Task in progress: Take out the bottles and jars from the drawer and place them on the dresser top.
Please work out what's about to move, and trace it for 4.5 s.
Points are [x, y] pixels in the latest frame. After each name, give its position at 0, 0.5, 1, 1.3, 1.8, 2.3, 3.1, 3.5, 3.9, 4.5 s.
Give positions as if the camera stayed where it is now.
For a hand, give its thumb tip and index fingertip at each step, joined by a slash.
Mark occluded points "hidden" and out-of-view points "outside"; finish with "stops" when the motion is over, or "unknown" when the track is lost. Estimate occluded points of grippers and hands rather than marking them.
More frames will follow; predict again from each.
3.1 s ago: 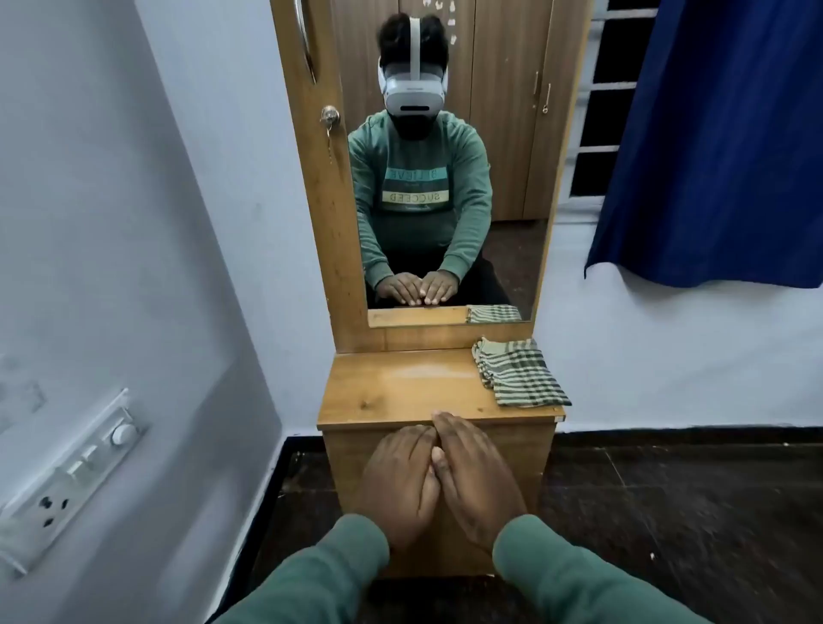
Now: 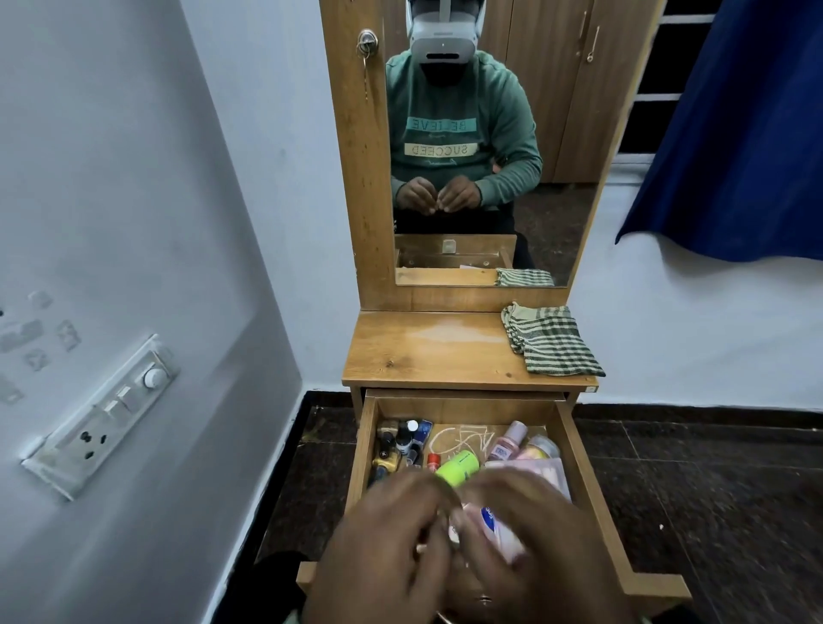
black-capped nail polish with pale label: [405, 435] [403, 433] [401, 431] [386, 360] [383, 320] [382, 311] stops
dark red nail polish with white cap: hidden [413, 438] [413, 438] [413, 438] [413, 438] [413, 438] hidden hidden [410, 405] [403, 303]
left hand: [465, 520]/[478, 520] [401, 426]/[408, 412] [389, 419]/[397, 417] [379, 357]/[387, 349] [378, 329]/[382, 311] [370, 336]/[375, 313] [399, 388]/[411, 362] unknown
right hand: [483, 503]/[479, 483] [423, 430]/[410, 418] [407, 429]/[401, 412] [388, 368]/[389, 351] [382, 321]/[383, 310] [394, 320]/[390, 324] [418, 397]/[398, 387] [413, 435]/[408, 424] [408, 399]/[402, 396] [406, 291]/[404, 290]

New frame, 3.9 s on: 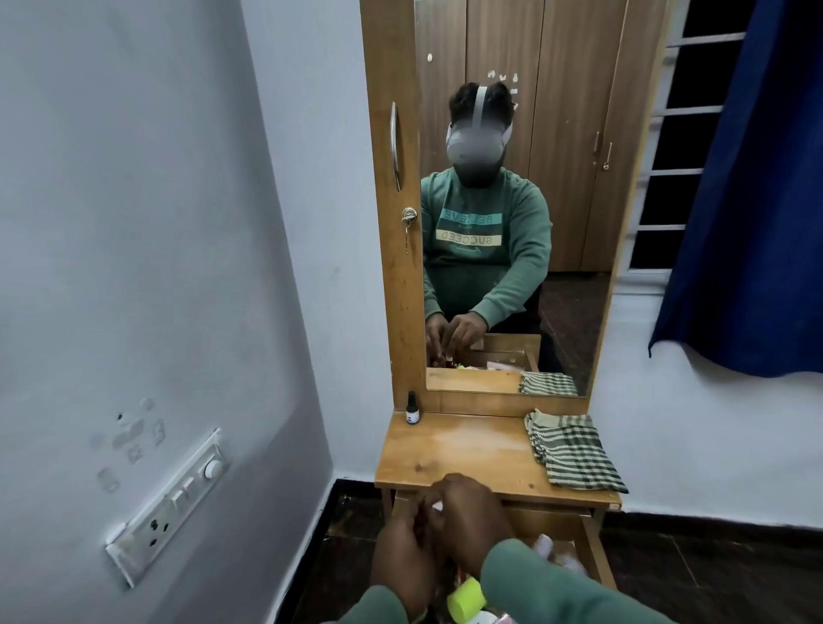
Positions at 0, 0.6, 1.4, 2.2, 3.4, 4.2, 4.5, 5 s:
dark red nail polish with white cap: [436, 513] [431, 408] stops
small blue spray bottle: [446, 544] [446, 544] [446, 544] [452, 550] [449, 436] [444, 404] stops
left hand: [428, 529]/[433, 508] [423, 435]/[426, 418] [423, 444]/[424, 414] [446, 553]/[449, 551] [436, 459]/[445, 431] [444, 429]/[436, 410] stops
right hand: [433, 508]/[429, 503] [434, 398]/[432, 397] [433, 401]/[428, 392] [467, 541]/[458, 540] [450, 440]/[451, 423] [449, 421]/[447, 411] [448, 422]/[446, 415] [449, 428]/[449, 426]

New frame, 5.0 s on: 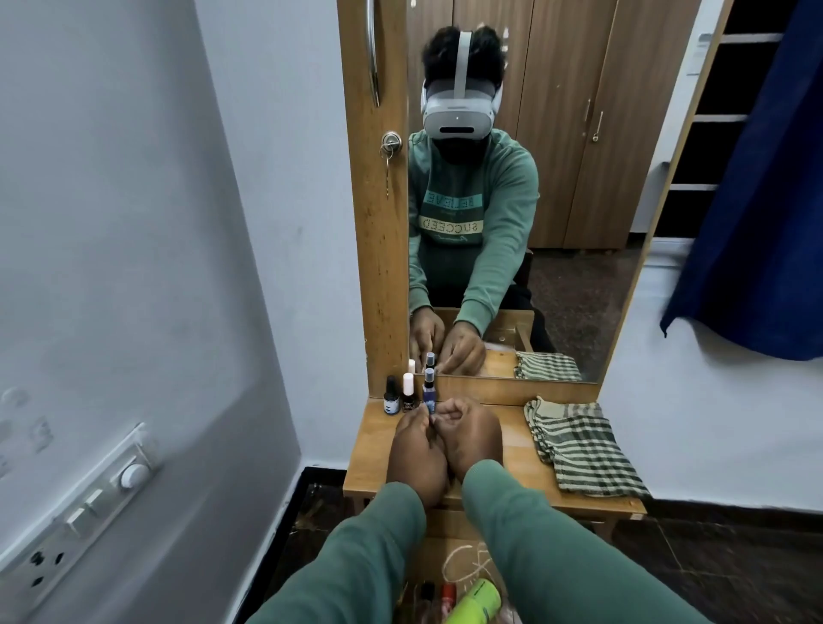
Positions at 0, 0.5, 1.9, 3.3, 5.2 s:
gold nail polish with black cap: hidden hidden [399, 548] [391, 405] [389, 403]
left hand: [430, 429]/[423, 401] [397, 508]/[425, 472] [387, 555]/[397, 534] [374, 435]/[376, 403] [390, 605]/[394, 565]
right hand: [435, 419]/[435, 417] [421, 492]/[422, 495] [411, 574]/[376, 559] [395, 433]/[399, 416] [408, 586]/[394, 562]

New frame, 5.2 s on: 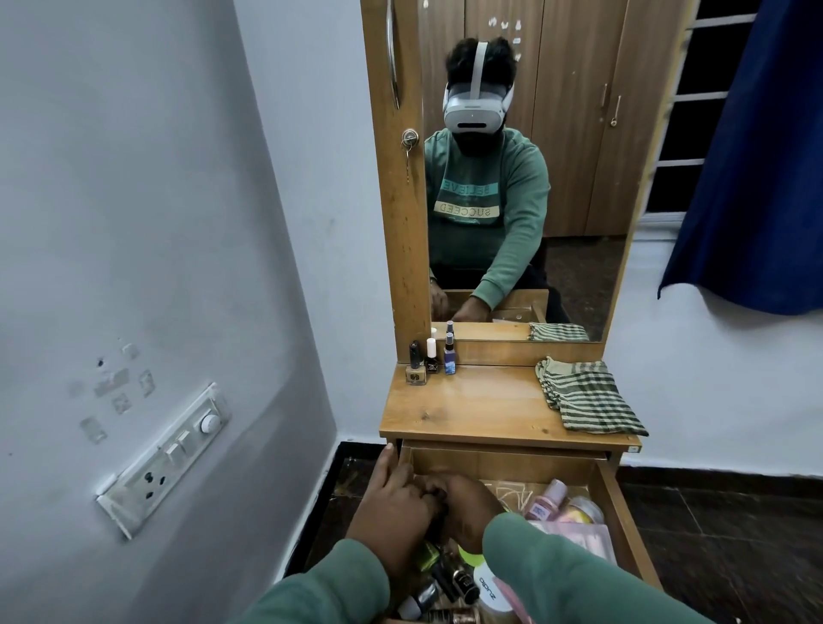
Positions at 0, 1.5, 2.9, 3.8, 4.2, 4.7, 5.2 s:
green nail polish with black cap: [430, 561] [430, 561] hidden hidden [433, 469] [412, 389] [414, 383]
left hand: [422, 517]/[424, 491] [404, 394]/[402, 370] [426, 559]/[428, 554] [434, 578]/[443, 569] [426, 479]/[435, 457] [406, 404]/[404, 382] [409, 401]/[401, 377]
right hand: [437, 509]/[424, 493] [415, 396]/[426, 385] [440, 523]/[427, 512] [470, 529]/[446, 532] [433, 495]/[422, 472] [415, 407]/[421, 394] [419, 401]/[428, 389]

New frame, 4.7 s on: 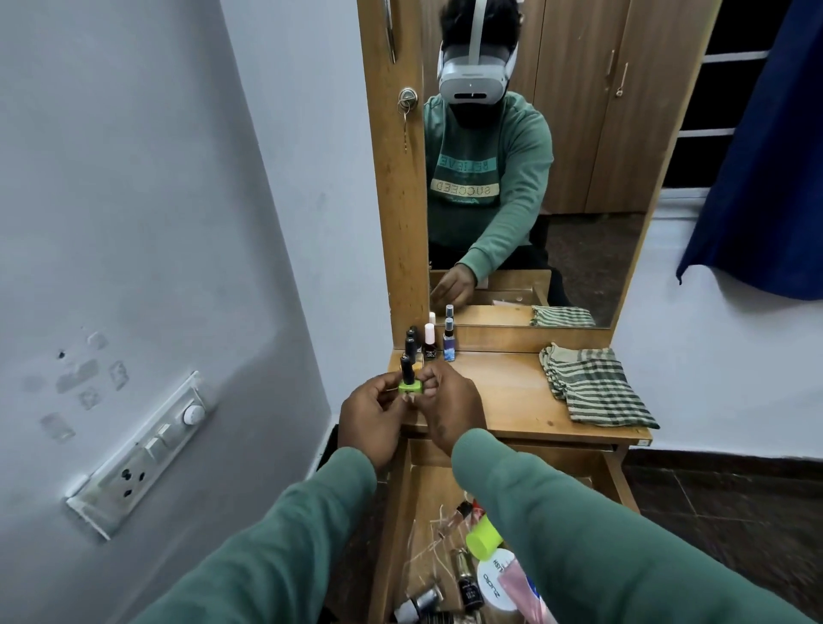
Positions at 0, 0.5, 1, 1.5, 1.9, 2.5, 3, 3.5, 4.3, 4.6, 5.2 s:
neon green cylindrical bottle: [484, 538] [484, 538] [484, 538] [491, 531] [496, 520] [495, 438] [482, 354] [474, 339] stops
slim beige tube with black cap: [454, 520] [454, 520] [454, 520] [454, 520] [454, 520] [454, 520] [454, 520] [454, 520] [454, 520] [455, 494] [458, 439]
left hand: [402, 395]/[400, 371] [405, 392]/[396, 365] [400, 407]/[392, 368] [486, 539]/[476, 510] [496, 545]/[479, 515] [509, 455]/[493, 437] [484, 386]/[467, 350] [475, 373]/[463, 348] [465, 429]/[481, 400] [464, 497]/[461, 497] [463, 513]/[460, 487]
right hand: [412, 398]/[418, 385] [415, 390]/[426, 379] [420, 395]/[428, 383] [494, 506]/[477, 501] [521, 540]/[488, 513] [493, 461]/[490, 431] [472, 367]/[483, 360] [473, 362]/[478, 356] [482, 405]/[475, 404] [484, 491]/[478, 494] [477, 507]/[465, 506]

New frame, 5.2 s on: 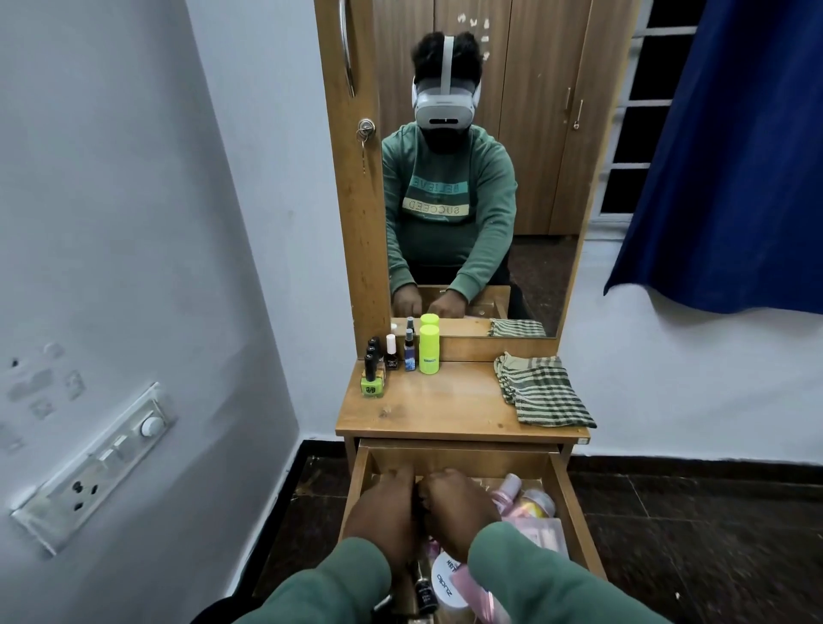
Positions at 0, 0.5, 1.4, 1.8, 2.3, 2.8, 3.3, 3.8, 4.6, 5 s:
slim beige tube with black cap: [415, 440] [417, 396] [432, 368] stops
pink lip balm with red end: [434, 522] [434, 522] [434, 522] [434, 522] [434, 522] [434, 527] [418, 522] [420, 391] [419, 362] [423, 360]
left hand: [418, 514]/[416, 489] [412, 416]/[413, 395] [426, 388]/[426, 367] [426, 385]/[430, 369] [423, 427]/[436, 400] [428, 510]/[422, 508] [410, 509]/[413, 498] [415, 413]/[419, 400] [418, 387]/[415, 363] [417, 384]/[415, 363]
right hand: [433, 508]/[422, 508] [416, 409]/[419, 404] [436, 379]/[433, 377] [436, 378]/[435, 375] [437, 411]/[436, 409] [465, 514]/[426, 507] [439, 512]/[420, 512] [421, 405]/[423, 403] [423, 380]/[426, 387] [427, 381]/[428, 388]

